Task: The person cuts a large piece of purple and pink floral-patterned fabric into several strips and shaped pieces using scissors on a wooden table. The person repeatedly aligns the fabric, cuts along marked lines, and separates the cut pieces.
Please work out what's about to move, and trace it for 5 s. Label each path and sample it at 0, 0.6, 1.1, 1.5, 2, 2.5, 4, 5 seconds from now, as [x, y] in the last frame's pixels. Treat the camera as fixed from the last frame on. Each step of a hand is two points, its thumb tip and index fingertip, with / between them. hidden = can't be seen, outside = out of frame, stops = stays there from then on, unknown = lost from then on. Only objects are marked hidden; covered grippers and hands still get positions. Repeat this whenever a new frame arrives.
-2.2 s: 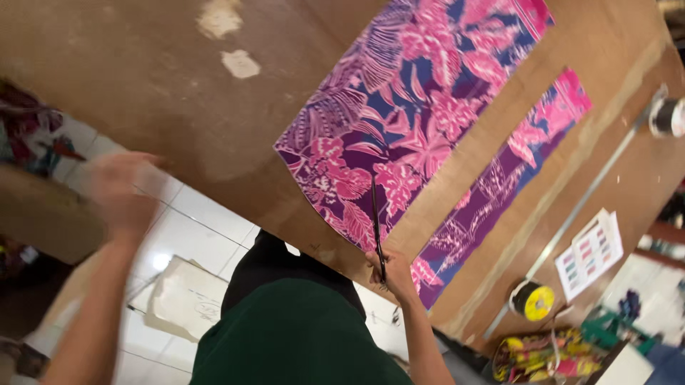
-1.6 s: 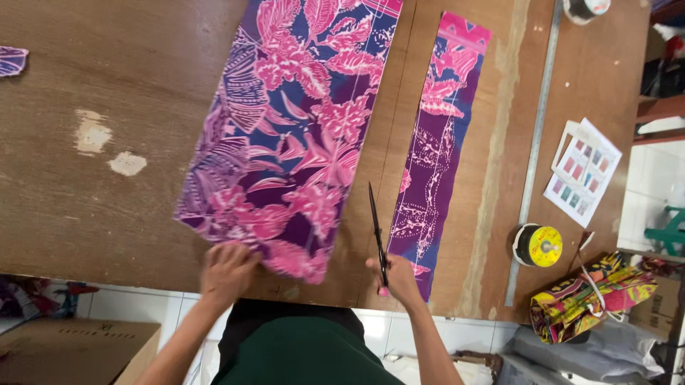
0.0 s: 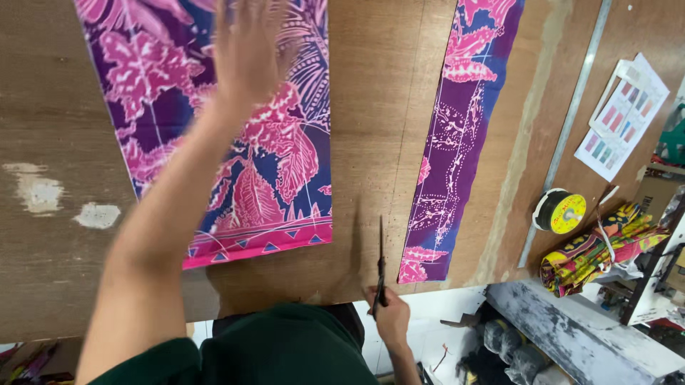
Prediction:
black scissors: [381, 272] [377, 265] [377, 261] [425, 300] [459, 304] [447, 302] [406, 318] [368, 341]
large pink and purple floral fabric panel: [219, 96] [240, 130] [257, 160] [316, 197] [377, 208] [375, 210] [375, 213] [375, 218]
left hand: [299, 34]/outside [297, 212]/[287, 177] [316, 320]/[304, 300] [395, 338]/[399, 323] [410, 334]/[414, 327] [405, 329]/[413, 327] [408, 331]/[418, 332] [404, 336]/[414, 337]
right hand: [368, 292]/[369, 291] [367, 290]/[373, 290] [387, 286]/[400, 280] [443, 317]/[451, 306] [479, 322]/[486, 308] [464, 318]/[471, 303] [418, 333]/[432, 319] [375, 353]/[393, 341]

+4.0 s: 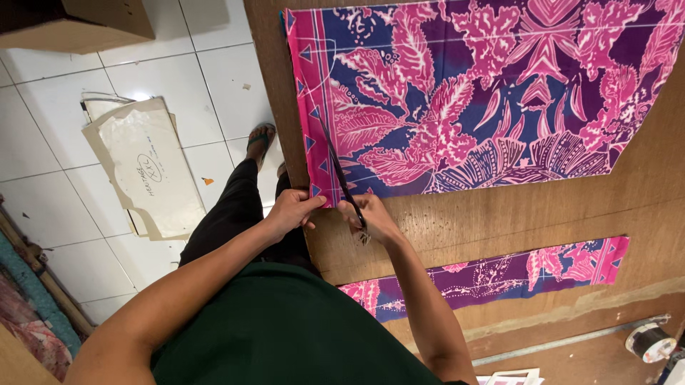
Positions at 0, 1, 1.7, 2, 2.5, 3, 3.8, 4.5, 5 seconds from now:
black scissors: [345, 186] [322, 138] [309, 67] [316, 90] outside outside outside outside outside
large pink and purple floral fabric panel: [482, 96] [482, 95] [504, 72] [496, 21] [496, 21] [496, 21] [496, 21] outside outside
thin pink fabric border offcut: hidden hidden [297, 87] outside outside outside outside stops
left hand: [324, 197]/[322, 212] [319, 192]/[317, 208] [323, 180]/[320, 195] [262, 123]/[256, 113] outside outside outside outside outside
right hand: [340, 204]/[350, 218] [313, 150]/[327, 172] [301, 78]/[314, 112] [302, 106]/[321, 122] [323, 7]/[352, 30] outside outside outside outside

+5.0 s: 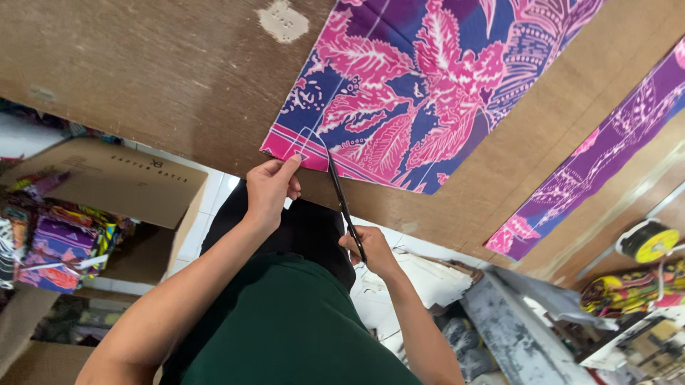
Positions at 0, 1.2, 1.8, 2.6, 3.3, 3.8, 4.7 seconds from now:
black scissors: [345, 210] [356, 193] [352, 197] [286, 227] [284, 224] [281, 223] [359, 213]
large pink and purple floral fabric panel: [433, 70] [447, 46] [464, 36] [409, 148] [400, 149] [398, 150] [465, 83]
left hand: [296, 157]/[298, 171] [285, 164]/[289, 181] [279, 164]/[284, 178] [295, 178]/[289, 185] [294, 179]/[287, 186] [293, 179]/[286, 187] [296, 173]/[298, 182]
right hand: [340, 239]/[350, 249] [361, 218]/[378, 226] [361, 225]/[371, 232] [266, 253]/[260, 254] [266, 241]/[258, 252] [261, 237]/[256, 250] [357, 239]/[377, 241]

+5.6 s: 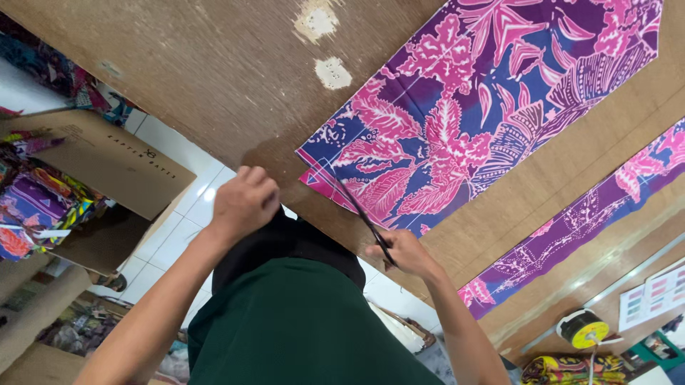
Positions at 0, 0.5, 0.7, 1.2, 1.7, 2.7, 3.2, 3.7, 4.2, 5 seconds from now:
black scissors: [366, 220] [376, 218] [370, 216] [360, 206] [358, 206] [384, 220] [400, 255] [351, 284] [342, 272] [349, 265]
large pink and purple floral fabric panel: [482, 102] [476, 105] [477, 104] [472, 101] [472, 107] [480, 103] [440, 117] [407, 90] [378, 72] [378, 72]
small pink fabric scrap: [319, 180] [317, 179] [317, 179] [313, 178] [312, 179] [58, 162] hidden hidden hidden hidden
left hand: [279, 196]/[270, 195] [308, 189]/[320, 179] [307, 189]/[317, 180] [307, 188]/[314, 179] [305, 188]/[314, 180] [76, 197]/[43, 174] [344, 211]/[357, 209] [362, 225]/[373, 218] [361, 235]/[375, 225] [399, 207]/[422, 189]
right hand: [366, 250]/[379, 257] [379, 246]/[394, 252] [375, 243]/[390, 248] [363, 231]/[383, 239] [362, 232]/[380, 241] [390, 251]/[397, 260] [379, 265]/[369, 275] [335, 290]/[320, 295] [326, 288]/[320, 293] [336, 280]/[326, 289]

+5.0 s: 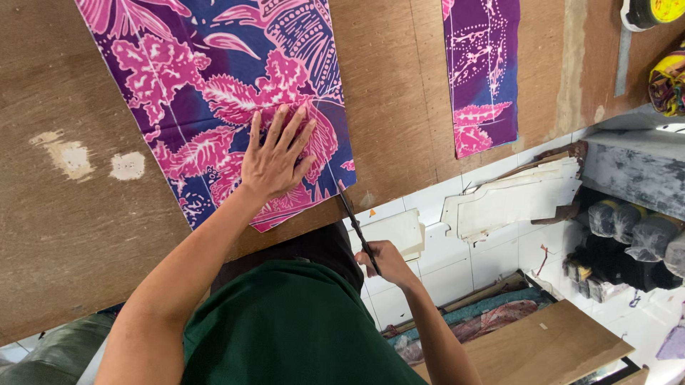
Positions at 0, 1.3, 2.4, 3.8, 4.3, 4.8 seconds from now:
black scissors: [358, 228] [328, 166] [291, 127] [277, 81] [356, 136] [406, 97]
small blue and pink fabric offcut: hidden [338, 148] [338, 148] [338, 148] [338, 137] [288, 207]
left hand: [314, 157]/[313, 120] [304, 101]/[306, 66] [296, 89]/[300, 53] [265, 45]/[275, 17] [314, 116]/[325, 89] [267, 217]/[277, 207]
right hand: [354, 252]/[363, 262] [317, 182]/[326, 202] [271, 137]/[269, 158] [260, 80]/[240, 99] [329, 159]/[318, 174] [397, 117]/[397, 137]

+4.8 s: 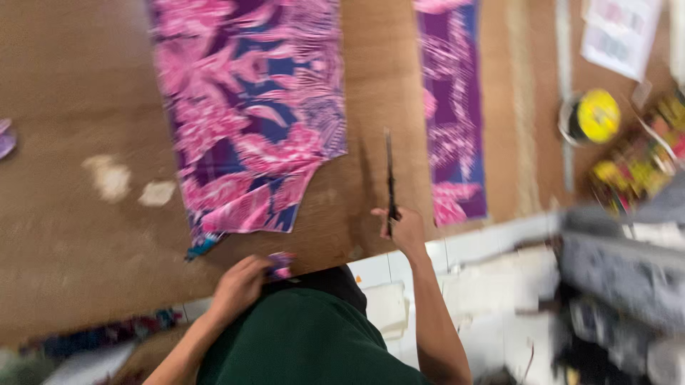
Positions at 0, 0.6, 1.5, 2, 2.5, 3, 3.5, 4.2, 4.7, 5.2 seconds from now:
black scissors: [391, 190] [378, 205] [370, 225] [369, 262] [439, 264] [513, 250] [492, 255] [425, 263] [414, 259] [403, 254]
large pink and purple floral fabric panel: [252, 96] [265, 94] [241, 79] [222, 84] [292, 238] stops
long narrow purple floral fabric strip: [452, 102] [452, 102] [452, 102] [452, 102] [452, 102] [462, 101] [433, 119] [452, 122] [440, 121] [438, 125]
left hand: [259, 276]/[269, 268] [228, 251]/[220, 215] [267, 146]/[262, 126] [234, 73]/[220, 34] [351, 186]/[355, 175] [462, 213]/[456, 220] [370, 251]/[366, 248] [386, 254]/[391, 260] [381, 252]/[385, 260] [379, 253]/[383, 266]
right hand: [382, 205]/[380, 221] [366, 228]/[367, 232] [350, 249]/[355, 262] [351, 286]/[359, 300] [424, 286]/[426, 296] [504, 276]/[506, 280] [503, 279]/[511, 280] [438, 282]/[447, 287] [423, 277]/[435, 282] [407, 270]/[420, 274]

